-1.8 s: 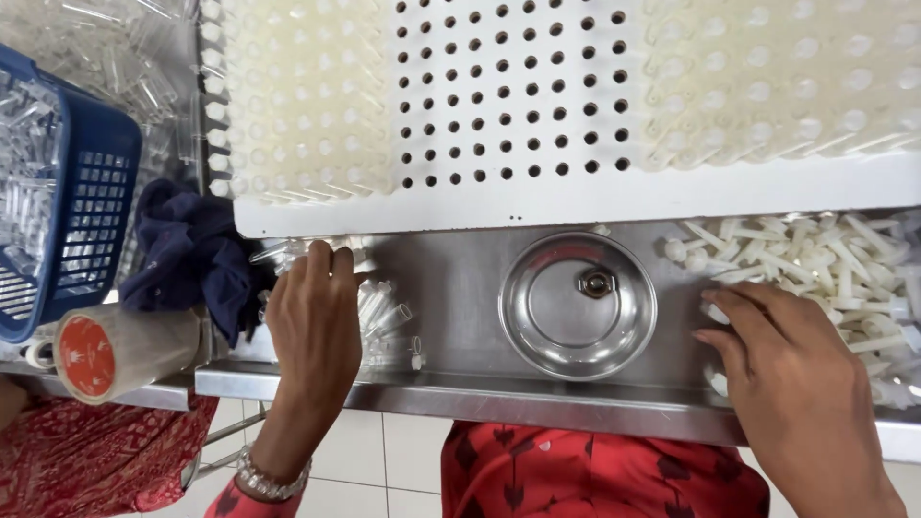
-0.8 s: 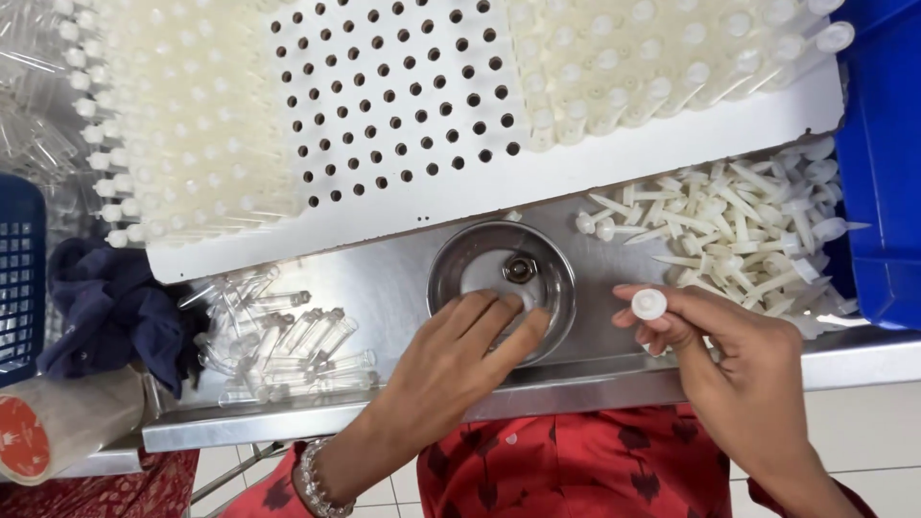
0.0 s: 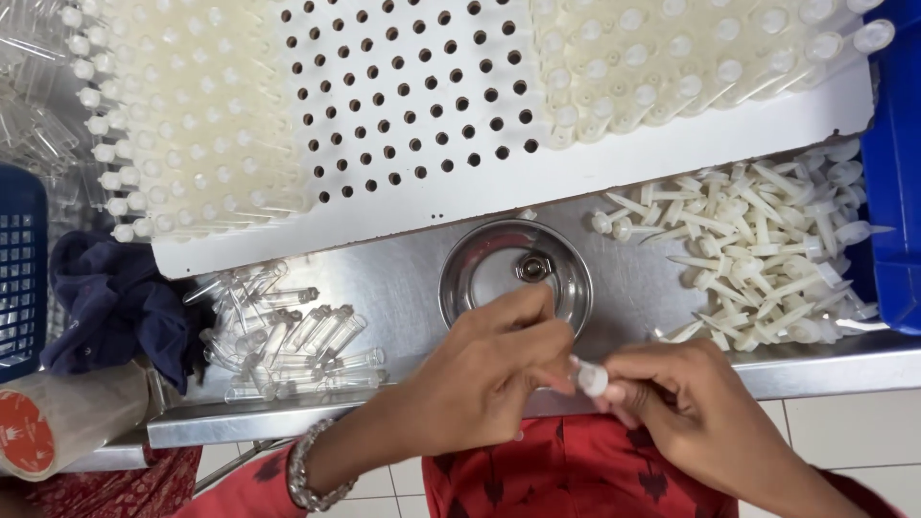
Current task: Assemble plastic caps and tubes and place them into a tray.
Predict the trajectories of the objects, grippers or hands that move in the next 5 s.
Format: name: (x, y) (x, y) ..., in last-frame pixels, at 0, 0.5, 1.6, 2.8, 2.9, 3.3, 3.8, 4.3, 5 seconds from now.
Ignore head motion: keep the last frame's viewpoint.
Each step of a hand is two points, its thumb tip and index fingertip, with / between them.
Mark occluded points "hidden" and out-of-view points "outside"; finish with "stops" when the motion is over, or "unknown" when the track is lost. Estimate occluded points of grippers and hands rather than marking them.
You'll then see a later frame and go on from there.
white plastic applicator cap: (593, 380) (311, 64) hidden hidden hidden hidden hidden hidden hidden
clear plastic tube: (571, 368) (284, 53) hidden hidden hidden hidden hidden hidden hidden
white plastic applicator cap: hidden hidden (630, 316) (587, 371) (587, 393) (567, 381) (454, 231) (308, 37) (308, 37)
clear plastic tube: hidden hidden (372, 200) (564, 372) (567, 389) (538, 362) hidden hidden hidden
left hand: (522, 362)/(542, 368) (312, 73)/(308, 75) (371, 229)/(382, 202) (530, 379)/(545, 376) (537, 383)/(537, 393) (506, 340)/(528, 336) unknown
right hand: (609, 387)/(609, 396) (675, 296)/(655, 274) (656, 333)/(641, 316) (633, 385)/(606, 363) (616, 394)/(615, 401) (582, 386)/(574, 396) (646, 265)/(654, 259) (657, 298)/(664, 293) (636, 318)/(667, 312)

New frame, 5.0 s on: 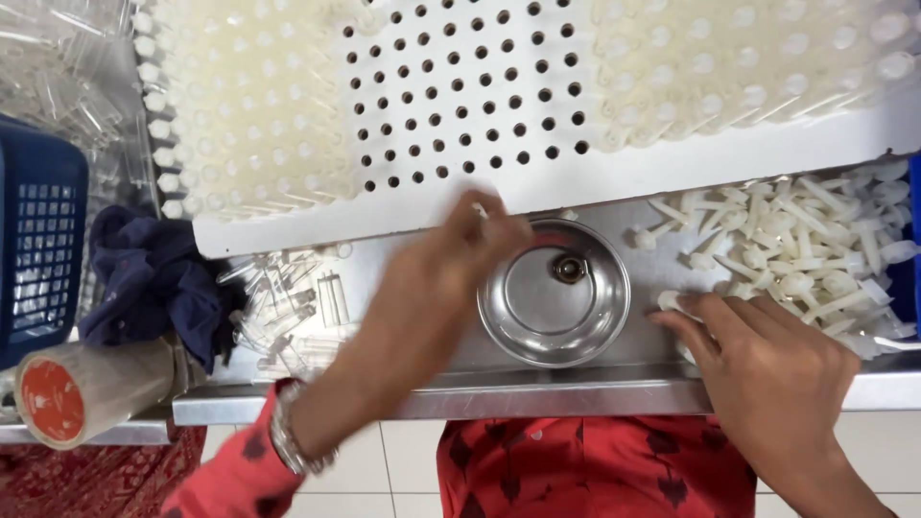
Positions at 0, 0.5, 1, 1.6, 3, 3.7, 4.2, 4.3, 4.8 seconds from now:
white plastic applicator cap: (671, 301) (646, 322) (642, 361) (640, 368) hidden hidden hidden hidden hidden
clear plastic tube: (482, 213) (572, 273) (618, 353) (588, 363) hidden hidden hidden hidden hidden
white plastic applicator cap: hidden hidden hidden hidden (680, 258) (688, 266) (686, 321) (658, 330) (622, 394)
clear plastic tube: hidden hidden hidden hidden hidden (499, 216) (597, 296) (615, 328) (597, 379)
left hand: (481, 262)/(515, 232) (560, 295)/(601, 269) (576, 352)/(590, 356) (594, 366)/(607, 366) (315, 233)/(308, 236) (487, 256)/(523, 231) (563, 316)/(606, 283) (614, 342)/(614, 320) (569, 363)/(587, 372)
right hand: (664, 319)/(696, 314) (674, 330)/(662, 304) (672, 374)/(654, 347) (678, 377)/(649, 354) (715, 297)/(741, 269) (718, 281)/(708, 260) (690, 330)/(675, 311) (672, 341)/(668, 319) (627, 399)/(620, 426)

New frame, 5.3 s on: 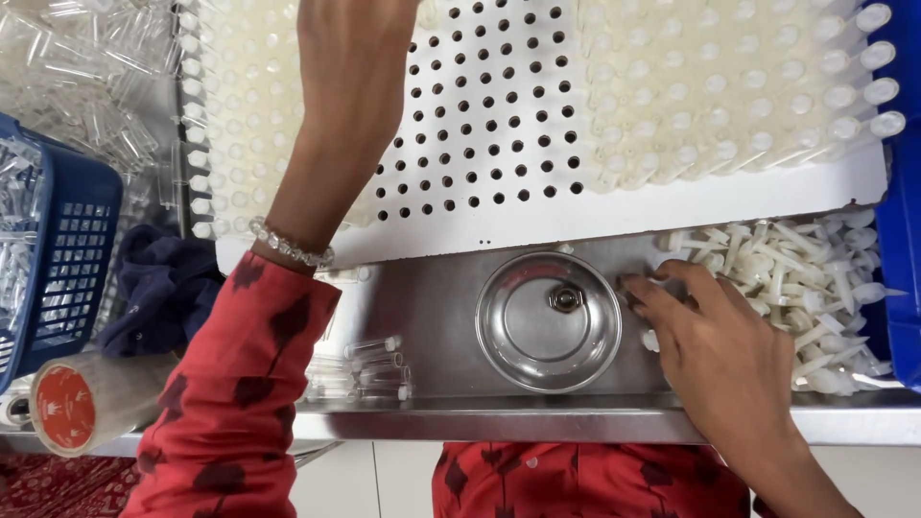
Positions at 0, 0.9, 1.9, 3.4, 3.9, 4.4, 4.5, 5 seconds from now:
white plastic applicator cap: hidden (710, 288) (631, 337) hidden hidden hidden hidden hidden
clear plastic tube: hidden (373, 335) (570, 325) hidden hidden hidden hidden hidden
white plastic applicator cap: hidden hidden hidden (683, 301) (716, 287) (734, 312) (734, 319) (640, 336)
clear plastic tube: hidden hidden hidden hidden (370, 291) (480, 218) (550, 310) (565, 318)
left hand: (361, 23)/(385, 7) (366, 340)/(364, 322) (563, 335)/(569, 318) unknown
right hand: (653, 311)/(636, 286) (711, 288)/(702, 274) (658, 350)/(641, 326) (697, 317)/(708, 303) (713, 300)/(708, 281) (726, 323)/(714, 306) (732, 325)/(711, 315) (658, 346)/(653, 323)

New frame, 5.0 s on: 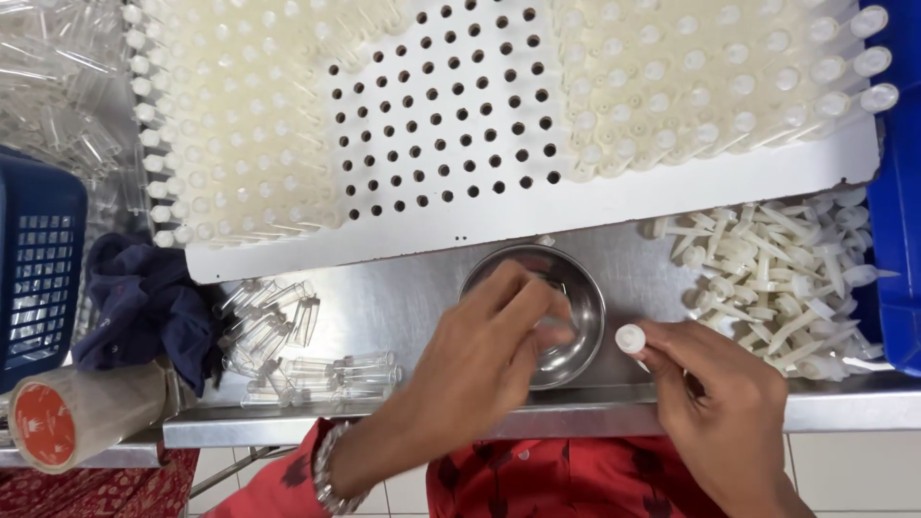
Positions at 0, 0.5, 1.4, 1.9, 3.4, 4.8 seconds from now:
white plastic applicator cap: (630, 340) (616, 462) hidden hidden hidden hidden
clear plastic tube: (553, 325) (599, 456) hidden hidden hidden hidden
white plastic applicator cap: hidden (646, 354) (646, 354) (655, 337) (634, 346) hidden
white plastic applicator cap: hidden hidden hidden hidden (622, 367) (637, 378)
left hand: (548, 339)/(558, 316) (569, 451)/(569, 459) (345, 21)/(350, 4) (345, 85)/(363, 55) (549, 346)/(576, 315) (402, 293)/(397, 267)
right hand: (648, 349)/(643, 326) (637, 457)/(629, 451) (678, 349)/(699, 332) (676, 348)/(692, 332) (651, 354)/(646, 332) (658, 387)/(655, 370)

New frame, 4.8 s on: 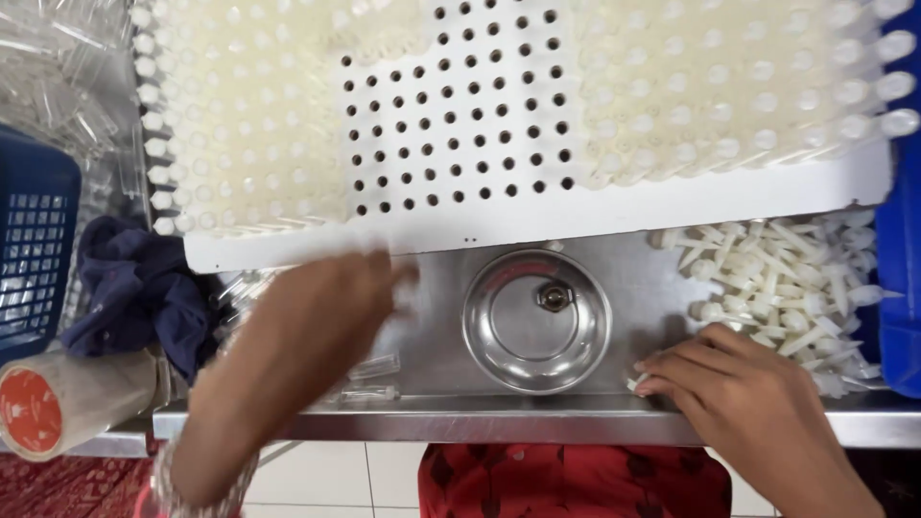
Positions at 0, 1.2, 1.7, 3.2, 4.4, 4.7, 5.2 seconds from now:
white plastic applicator cap: (638, 383) (737, 457) (639, 368) hidden hidden hidden hidden
white plastic applicator cap: hidden hidden hidden (686, 366) (657, 329) (682, 355) (633, 348)
clear plastic tube: hidden hidden hidden hidden (351, 290) (467, 233) (546, 310)
left hand: (405, 293)/(400, 267) (529, 364)/(567, 337) (581, 382)/(564, 357) (307, 50)/(313, 39) (363, 296)/(348, 276) (463, 284)/(497, 242) (532, 333)/(580, 309)
right hand: (658, 392)/(655, 375) (729, 449)/(686, 452) (657, 374)/(637, 345) (717, 387)/(705, 361) (677, 341)/(700, 310) (703, 364)/(710, 339) (646, 358)/(630, 328)

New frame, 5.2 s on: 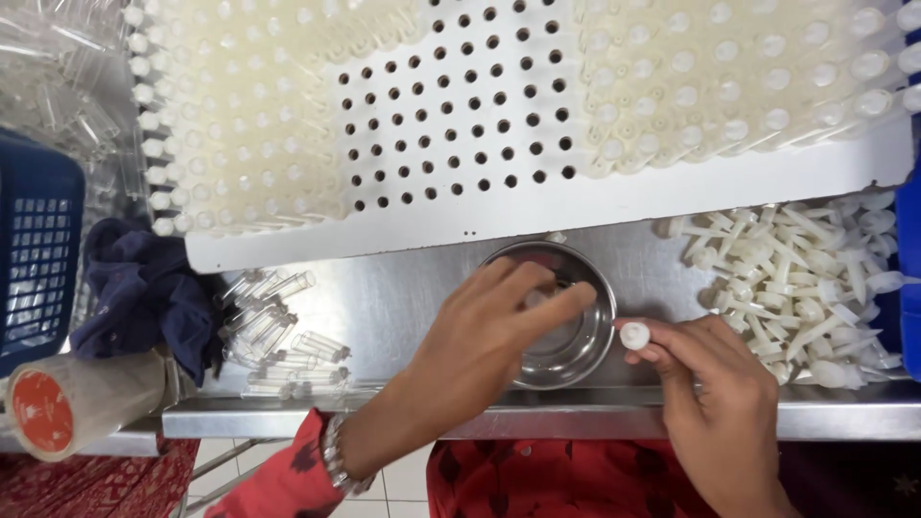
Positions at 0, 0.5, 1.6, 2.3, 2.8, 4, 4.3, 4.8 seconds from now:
white plastic applicator cap: (635, 335) (594, 372) (407, 51) (407, 51) (407, 51) hidden hidden hidden
clear plastic tube: (544, 296) (571, 381) hidden hidden hidden hidden hidden hidden
white plastic applicator cap: hidden hidden hidden (667, 331) (647, 345) (362, 77) hidden hidden
clear plastic tube: hidden hidden hidden (437, 211) (569, 303) hidden hidden hidden
left hand: (530, 320)/(579, 295) (575, 393)/(552, 395) (305, 179)/(303, 155) (434, 249)/(463, 207) (551, 330)/(586, 305) (344, 71)/(348, 72) (331, 84)/(345, 32) (275, 290)/(260, 278)
right hand: (647, 344)/(631, 314) (645, 384)/(607, 357) (705, 367)/(687, 328) (694, 340)/(686, 325) (671, 353)/(677, 332) (723, 324)/(744, 315) (724, 323)/(744, 311) (736, 335)/(752, 325)

